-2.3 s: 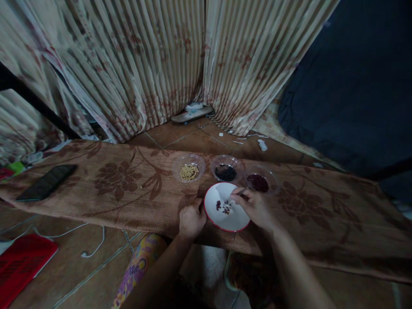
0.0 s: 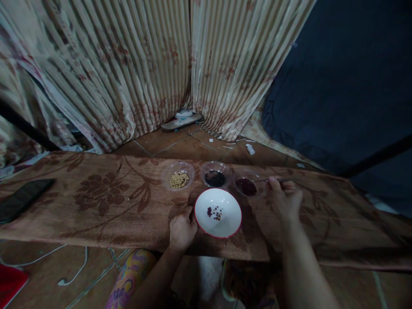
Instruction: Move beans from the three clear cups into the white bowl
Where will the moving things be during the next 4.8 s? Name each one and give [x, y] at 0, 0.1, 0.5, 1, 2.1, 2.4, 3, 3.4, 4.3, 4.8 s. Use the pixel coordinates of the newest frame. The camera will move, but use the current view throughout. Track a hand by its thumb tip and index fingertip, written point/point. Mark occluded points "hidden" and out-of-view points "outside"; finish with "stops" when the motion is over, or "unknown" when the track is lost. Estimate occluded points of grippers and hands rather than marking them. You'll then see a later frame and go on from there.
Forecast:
metal tweezers: [268, 180] [268, 181] [232, 198] [224, 201] [224, 201] [262, 182] [230, 201] [229, 203] [228, 203] [230, 200]
right hand: [270, 178]/[268, 182] [269, 179]/[268, 182] [232, 197]/[231, 199] [224, 200]/[223, 203] [223, 199]/[223, 201] [258, 182]/[257, 183] [231, 201]/[229, 202] [227, 203]/[227, 204] [227, 202]/[226, 204] [229, 200]/[228, 202]

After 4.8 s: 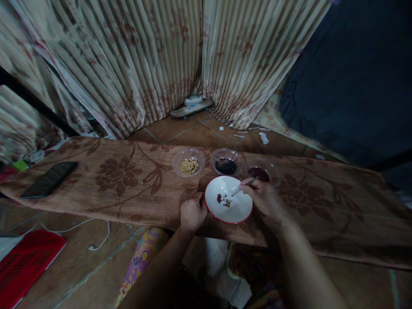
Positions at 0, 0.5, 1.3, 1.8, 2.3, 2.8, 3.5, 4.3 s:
metal tweezers: [242, 187] [288, 170] [234, 189] [233, 190] [242, 183] [286, 170] [236, 191] [236, 191]
right hand: [241, 187]/[240, 189] [290, 167]/[289, 171] [232, 190]/[230, 191] [231, 190]/[231, 191] [243, 183]/[241, 185] [287, 168]/[286, 171] [234, 192]/[232, 195] [233, 192]/[232, 194]

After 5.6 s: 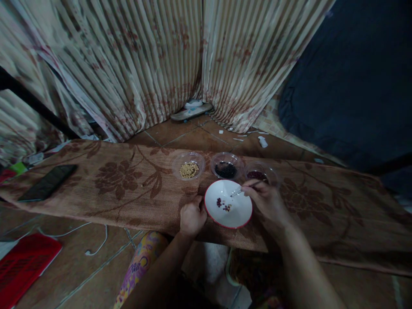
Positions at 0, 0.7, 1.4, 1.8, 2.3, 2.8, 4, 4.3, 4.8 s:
metal tweezers: [245, 187] [240, 195] [234, 198] [235, 197] [234, 198] [234, 198] [242, 196] [238, 196] [236, 195]
right hand: [245, 188]/[244, 190] [239, 196]/[237, 197] [232, 199]/[232, 202] [233, 199]/[232, 202] [232, 200]/[231, 202] [232, 199]/[232, 202] [241, 196]/[240, 198] [237, 195]/[236, 197] [233, 195]/[233, 198]

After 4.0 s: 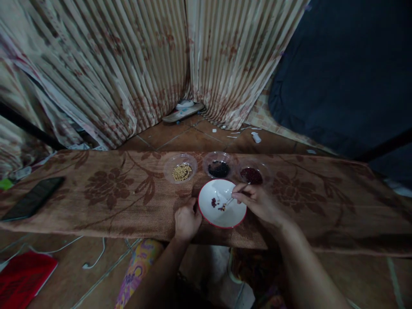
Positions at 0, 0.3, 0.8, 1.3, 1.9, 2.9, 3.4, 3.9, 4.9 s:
metal tweezers: [235, 195] [231, 195] [229, 195] [228, 197] [230, 194] [228, 194] [224, 196] [222, 197] [272, 169]
right hand: [234, 196]/[233, 198] [230, 195]/[229, 197] [226, 195]/[227, 197] [226, 196]/[227, 198] [229, 192]/[229, 194] [228, 193]/[227, 194] [221, 196]/[221, 198] [220, 197]/[220, 199] [271, 169]/[270, 171]

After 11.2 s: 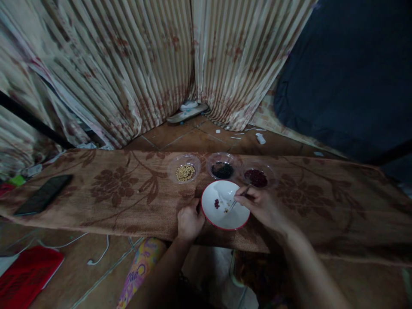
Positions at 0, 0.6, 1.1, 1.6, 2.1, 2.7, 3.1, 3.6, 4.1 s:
metal tweezers: [237, 199] [231, 200] [231, 199] [236, 196] [284, 172] [228, 193] [224, 194] [224, 194] [226, 191]
right hand: [238, 197]/[236, 199] [228, 199]/[228, 203] [228, 201]/[228, 204] [235, 194]/[235, 197] [285, 170]/[283, 174] [225, 194]/[224, 196] [223, 194]/[221, 196] [222, 194]/[221, 197] [226, 191]/[224, 194]

